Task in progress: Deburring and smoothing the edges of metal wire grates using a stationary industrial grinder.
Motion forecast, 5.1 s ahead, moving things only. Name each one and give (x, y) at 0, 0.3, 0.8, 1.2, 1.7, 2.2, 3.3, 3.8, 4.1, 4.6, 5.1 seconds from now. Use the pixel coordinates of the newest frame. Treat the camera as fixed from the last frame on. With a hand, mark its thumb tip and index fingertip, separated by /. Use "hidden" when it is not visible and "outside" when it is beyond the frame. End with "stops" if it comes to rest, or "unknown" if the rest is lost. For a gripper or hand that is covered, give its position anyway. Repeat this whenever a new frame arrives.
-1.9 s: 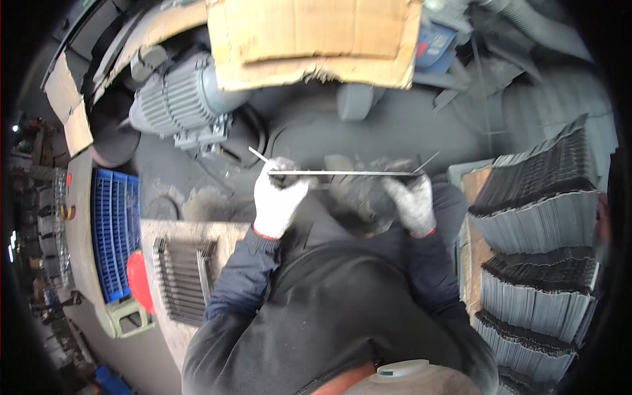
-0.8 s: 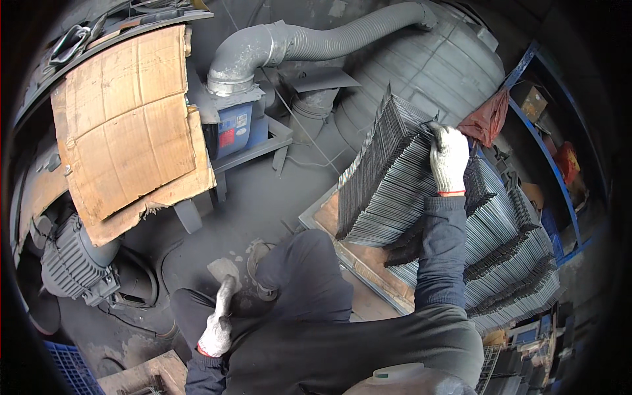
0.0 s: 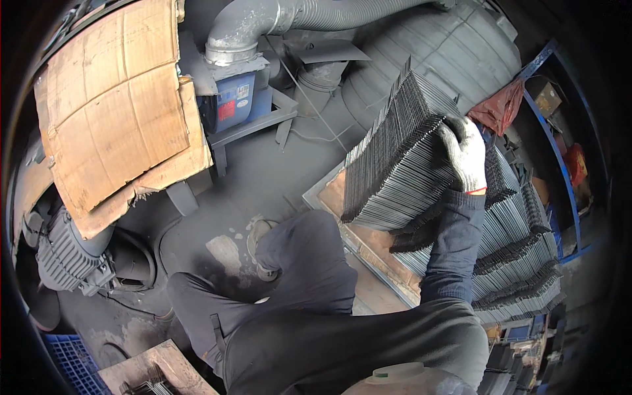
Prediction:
metal wire grate: hidden outside (159, 382) (195, 275) (211, 244) (215, 242) (197, 260) (214, 241) (173, 286) (195, 272) (220, 239)
left hand: (121, 393)/outside outside (123, 368)/(109, 361) (166, 286)/(155, 276) (179, 247)/(179, 249) (185, 245)/(187, 249) (163, 263)/(166, 261) (180, 247)/(186, 246) (144, 295)/(145, 293) (170, 294)/(162, 289) (194, 244)/(190, 249)
right hand: (441, 128)/(446, 115) (432, 123)/(442, 113) (215, 286)/(201, 237) (210, 245)/(212, 248) (232, 214)/(235, 217) (239, 210)/(242, 214) (233, 225)/(227, 221) (241, 212)/(238, 213) (190, 257)/(187, 249) (229, 252)/(226, 241) (242, 212)/(242, 204)

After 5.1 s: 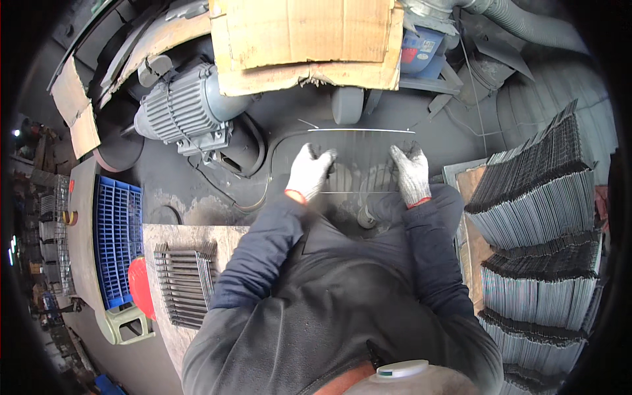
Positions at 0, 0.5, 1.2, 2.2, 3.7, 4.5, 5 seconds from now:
metal wire grate: (360, 161) (321, 160) (371, 186) (378, 152) (340, 160) (373, 162) (366, 164)
left hand: (334, 153)/(326, 156) (296, 151)/(294, 148) (321, 180)/(312, 172) (337, 173)/(337, 162) (313, 153)/(309, 157) (344, 151)/(342, 152) (335, 151)/(333, 153)
right hand: (393, 148)/(396, 141) (350, 138)/(353, 137) (477, 166)/(462, 164) (382, 188)/(395, 170) (374, 140)/(374, 144) (405, 146)/(403, 145) (398, 153)/(395, 145)

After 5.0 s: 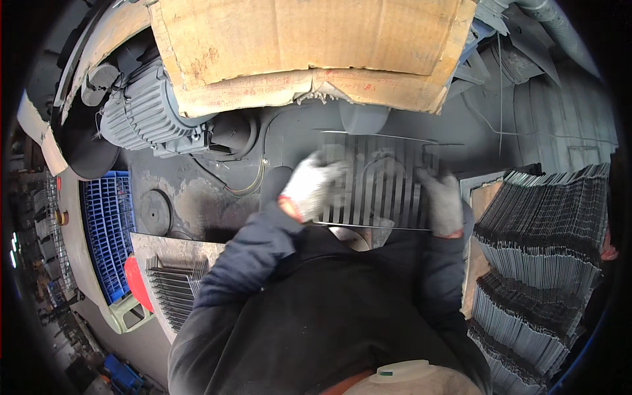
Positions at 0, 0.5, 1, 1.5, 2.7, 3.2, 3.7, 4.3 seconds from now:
metal wire grate: (378, 183) (298, 190) (331, 198) (380, 168) hidden (605, 224) (604, 221) (605, 228)
left hand: (342, 164)/(339, 163) (262, 186)/(262, 182) (293, 205)/(284, 200) (351, 161)/(343, 158) (203, 231)/(197, 211) (154, 266)/(148, 261) (151, 295)/(148, 290) (125, 283)/(127, 276)
right hand: (417, 174)/(414, 160) (339, 171)/(337, 162) (374, 188)/(376, 178) (419, 156)/(419, 150) unknown

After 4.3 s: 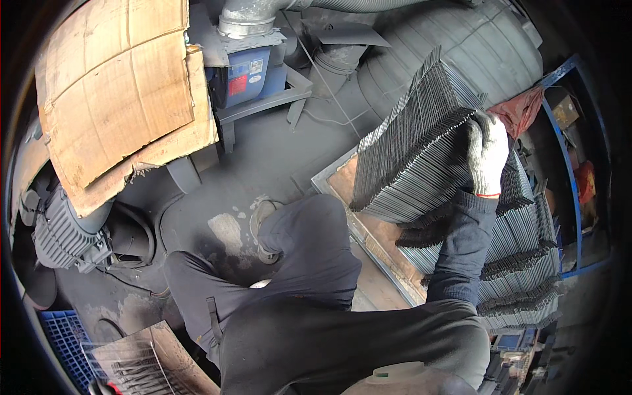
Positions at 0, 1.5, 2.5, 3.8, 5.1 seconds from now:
metal wire grate: (128, 365) (218, 231) (207, 245) (241, 220) (219, 223)
left hand: (98, 385)/(100, 382) (174, 230)/(175, 233) (168, 238)/(169, 245) (191, 216)/(200, 218) (177, 247)/(168, 240)
right hand: (471, 121)/(475, 111) (228, 196)/(227, 191) (216, 203)/(216, 199) (256, 184)/(251, 185) (244, 211)/(243, 198)

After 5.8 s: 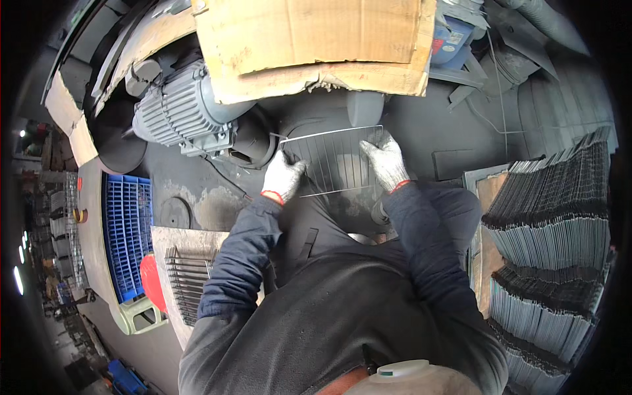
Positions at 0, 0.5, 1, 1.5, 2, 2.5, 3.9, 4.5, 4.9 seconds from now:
metal wire grate: (332, 162) (391, 171) (405, 155) (384, 177) (384, 169) (393, 169) (348, 170) (378, 168) (306, 179)
left hand: (310, 161)/(297, 157) (338, 173)/(326, 160) (381, 201)/(375, 188) (357, 175)/(345, 164) (357, 157)/(353, 153) (361, 158)/(358, 155) (323, 156)/(320, 155) (347, 151)/(350, 155) (273, 172)/(273, 171)
right hand: (366, 143)/(370, 137) (444, 182)/(463, 158) (424, 193)/(426, 180) (414, 163)/(433, 147) (421, 148)/(419, 145) (425, 151)/(424, 146) (387, 149)/(388, 154) (417, 154)/(415, 149) (339, 155)/(341, 155)

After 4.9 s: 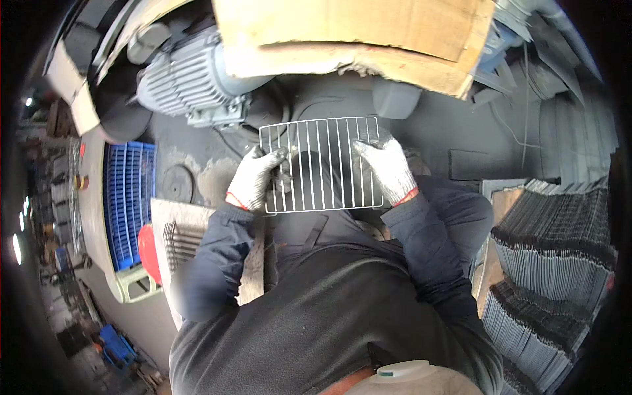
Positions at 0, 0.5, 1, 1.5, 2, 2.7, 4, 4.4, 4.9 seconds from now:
metal wire grate: (322, 165) (353, 174) (362, 179) (403, 168) (360, 158) (398, 162) (360, 145) (407, 143) (367, 202)
left hand: (287, 153)/(287, 151) (303, 176)/(296, 165) (309, 178)/(301, 161) (372, 153)/(362, 152) (333, 142)/(327, 141) (368, 145)/(364, 139) (311, 130)/(324, 129) (357, 133)/(365, 135) (283, 192)/(294, 165)
right hand: (361, 143)/(362, 143) (399, 178)/(407, 162) (406, 182)/(415, 169) (439, 161)/(444, 151) (401, 140)/(403, 140) (433, 145)/(432, 143) (418, 141)/(409, 140) (460, 135)/(447, 131) (440, 182)/(432, 171)

